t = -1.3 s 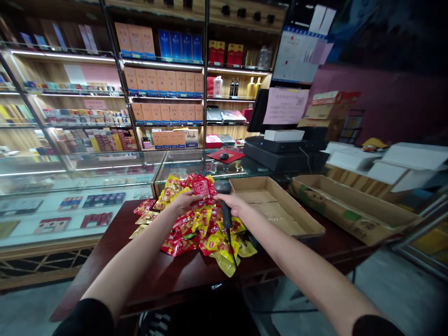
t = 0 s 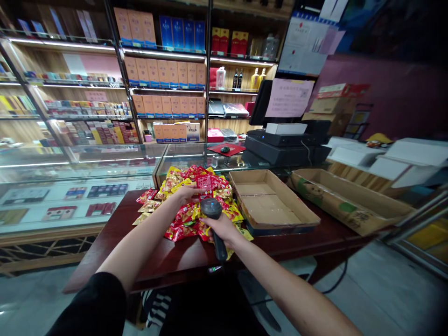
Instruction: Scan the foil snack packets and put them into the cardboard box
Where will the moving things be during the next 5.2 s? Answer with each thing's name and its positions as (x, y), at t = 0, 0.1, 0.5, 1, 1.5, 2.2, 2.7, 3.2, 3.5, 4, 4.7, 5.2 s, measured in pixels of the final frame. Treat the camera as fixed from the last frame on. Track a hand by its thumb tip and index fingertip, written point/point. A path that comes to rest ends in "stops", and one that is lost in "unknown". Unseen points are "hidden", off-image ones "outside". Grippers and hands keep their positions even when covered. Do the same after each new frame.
black handheld barcode scanner: (214, 219) (214, 219) (225, 202) (265, 180) (288, 182) (227, 191) (220, 210) (216, 214) (215, 212) (217, 217) (213, 212) (211, 214)
small red foil snack packet: (204, 185) (204, 185) (205, 185) (238, 179) (259, 192) stops
small yellow foil snack packet: hidden hidden hidden hidden hidden (207, 191) (202, 206) (199, 204) (195, 201) (200, 187) (203, 177) (205, 179)
right hand: (201, 220)/(205, 225) (201, 219)/(206, 224) (214, 203)/(215, 200) (254, 178)/(256, 175) (278, 179)/(277, 176) (218, 190)/(218, 188) (213, 206)/(213, 203) (209, 213)/(208, 206) (205, 211)/(204, 205) (207, 218)/(211, 219) (205, 211)/(207, 204) (202, 212)/(206, 207)

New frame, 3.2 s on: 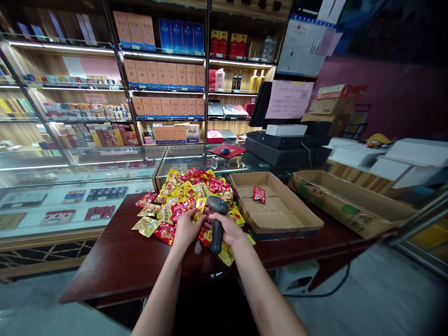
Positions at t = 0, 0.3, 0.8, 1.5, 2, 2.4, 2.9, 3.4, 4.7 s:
black handheld barcode scanner: (217, 218) (216, 216) (218, 221) (214, 216) (212, 218) (213, 218) (226, 191) (277, 186) (230, 198)
small yellow foil snack packet: (199, 208) (195, 205) (200, 191) (203, 180) (205, 182) (205, 183) (210, 183) (255, 178) (269, 192)
left hand: (205, 217)/(199, 211) (197, 210)/(196, 208) (203, 193)/(198, 191) (206, 180)/(201, 180) (207, 183)/(202, 183) (206, 183)/(202, 182) (211, 183)/(209, 183) (254, 179)/(254, 179) (206, 195)/(205, 190)
right hand: (210, 217)/(209, 210) (206, 216)/(205, 209) (208, 223)/(212, 223) (206, 216)/(208, 208) (203, 217)/(207, 211) (205, 217)/(207, 212) (220, 185)/(219, 184) (271, 179)/(269, 178) (223, 193)/(222, 192)

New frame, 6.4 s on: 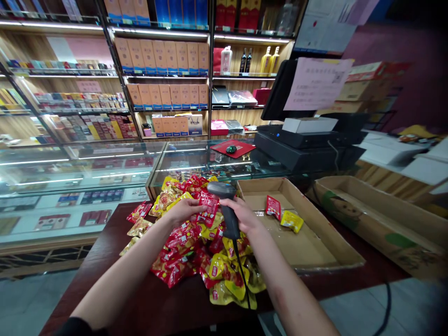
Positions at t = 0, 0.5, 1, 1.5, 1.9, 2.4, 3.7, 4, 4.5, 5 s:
black handheld barcode scanner: (227, 206) (227, 203) (214, 219) (216, 217) (217, 217) (229, 202) (340, 224) (288, 212) (230, 211) (228, 211)
red foil snack packet: (208, 206) (202, 185) (206, 180) (206, 180) (207, 182) (206, 189) (306, 240) stops
left hand: (208, 208)/(206, 210) (204, 188)/(201, 186) (208, 182)/(204, 179) (209, 182)/(205, 180) (210, 184)/(206, 182) (207, 191)/(204, 189) (282, 200)/(277, 198) (245, 195)/(242, 192) (199, 207)/(200, 203) (199, 215)/(198, 205)
right hand: (219, 201)/(217, 197) (217, 200)/(217, 196) (203, 216)/(208, 213) (205, 215)/(208, 212) (205, 215)/(209, 215) (222, 196)/(222, 194) (335, 212)/(327, 204) (282, 204)/(277, 199) (222, 205)/(221, 203) (219, 207)/(218, 204)

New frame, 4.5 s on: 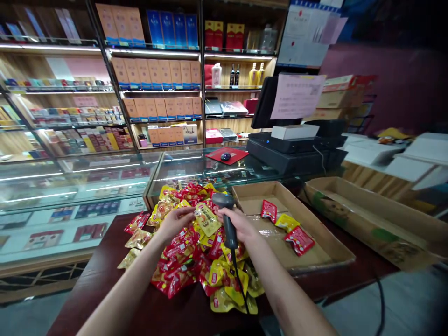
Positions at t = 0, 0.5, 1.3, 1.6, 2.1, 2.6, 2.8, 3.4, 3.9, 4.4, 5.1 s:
black handheld barcode scanner: (227, 216) (224, 216) (219, 209) (226, 207) (236, 210) (212, 239) (212, 240) (212, 241) (217, 236) (237, 218) (346, 242)
long gold foil snack packet: (206, 219) (206, 220) (200, 219) (207, 202) (203, 194) (206, 198) (206, 199) (206, 202) (205, 203) (203, 208) (285, 247)
left hand: (196, 214)/(197, 210) (197, 221)/(196, 212) (201, 212)/(201, 207) (198, 201)/(201, 201) (195, 194)/(193, 193) (197, 196)/(196, 195) (197, 198)/(195, 196) (198, 201)/(195, 199) (196, 201)/(195, 199) (194, 206)/(194, 204) (280, 215)/(279, 213)
right hand: (219, 211)/(217, 208) (215, 213)/(215, 209) (207, 206)/(212, 201) (218, 200)/(225, 199) (226, 201)/(230, 201) (200, 237)/(204, 245) (200, 239)/(201, 241) (200, 239)/(200, 242) (207, 234)/(208, 233) (229, 213)/(227, 209) (330, 232)/(323, 223)

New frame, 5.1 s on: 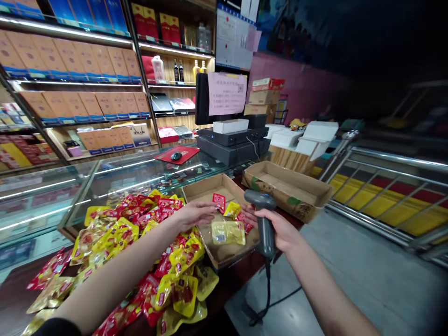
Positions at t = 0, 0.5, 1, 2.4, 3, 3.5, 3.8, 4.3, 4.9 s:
black handheld barcode scanner: (264, 218) (191, 230) (169, 238) (155, 214) (161, 208) (150, 237) (145, 249) (147, 256) (160, 224)
yellow foil snack packet: hidden (146, 243) (148, 240) (142, 221) (146, 209) (147, 195) (148, 199) (151, 206) (151, 208)
left hand: (216, 209)/(217, 206) (143, 224)/(148, 219) (139, 242)/(140, 231) (131, 225)/(136, 222) (134, 216)/(136, 214) (139, 201)/(139, 198) (139, 204)/(139, 201) (141, 211)/(141, 208) (138, 215)/(135, 214)
right hand: (253, 213)/(249, 206) (182, 228)/(180, 220) (158, 235)/(161, 229) (142, 217)/(147, 213) (149, 209)/(153, 205) (134, 242)/(141, 245) (130, 256)/(138, 262) (131, 262)/(140, 264) (149, 226)/(151, 220)

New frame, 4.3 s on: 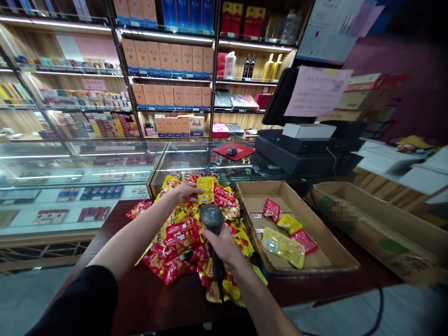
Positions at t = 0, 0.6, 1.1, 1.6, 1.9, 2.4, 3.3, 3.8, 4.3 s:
black handheld barcode scanner: (213, 230) (227, 208) (255, 208) (312, 217) (269, 213) (216, 227) (216, 224) (221, 207) (222, 205)
yellow foil snack packet: (206, 190) (205, 192) (221, 198) (259, 218) stops
red foil snack packet: hidden hidden hidden hidden hidden (187, 228) (186, 218) (203, 200) (208, 201)
left hand: (207, 191)/(205, 189) (205, 194)/(201, 192) (224, 198)/(225, 197) (261, 197)/(259, 193) (230, 196)/(230, 192) (187, 216)/(187, 209) (191, 209)/(189, 211) (206, 204)/(200, 193) (208, 199)/(205, 197)
right hand: (201, 229)/(206, 234) (218, 206)/(218, 201) (248, 201)/(246, 198) (300, 210)/(299, 204) (261, 207)/(258, 202) (207, 224)/(205, 217) (208, 221)/(208, 214) (214, 203)/(213, 197) (213, 202)/(215, 199)

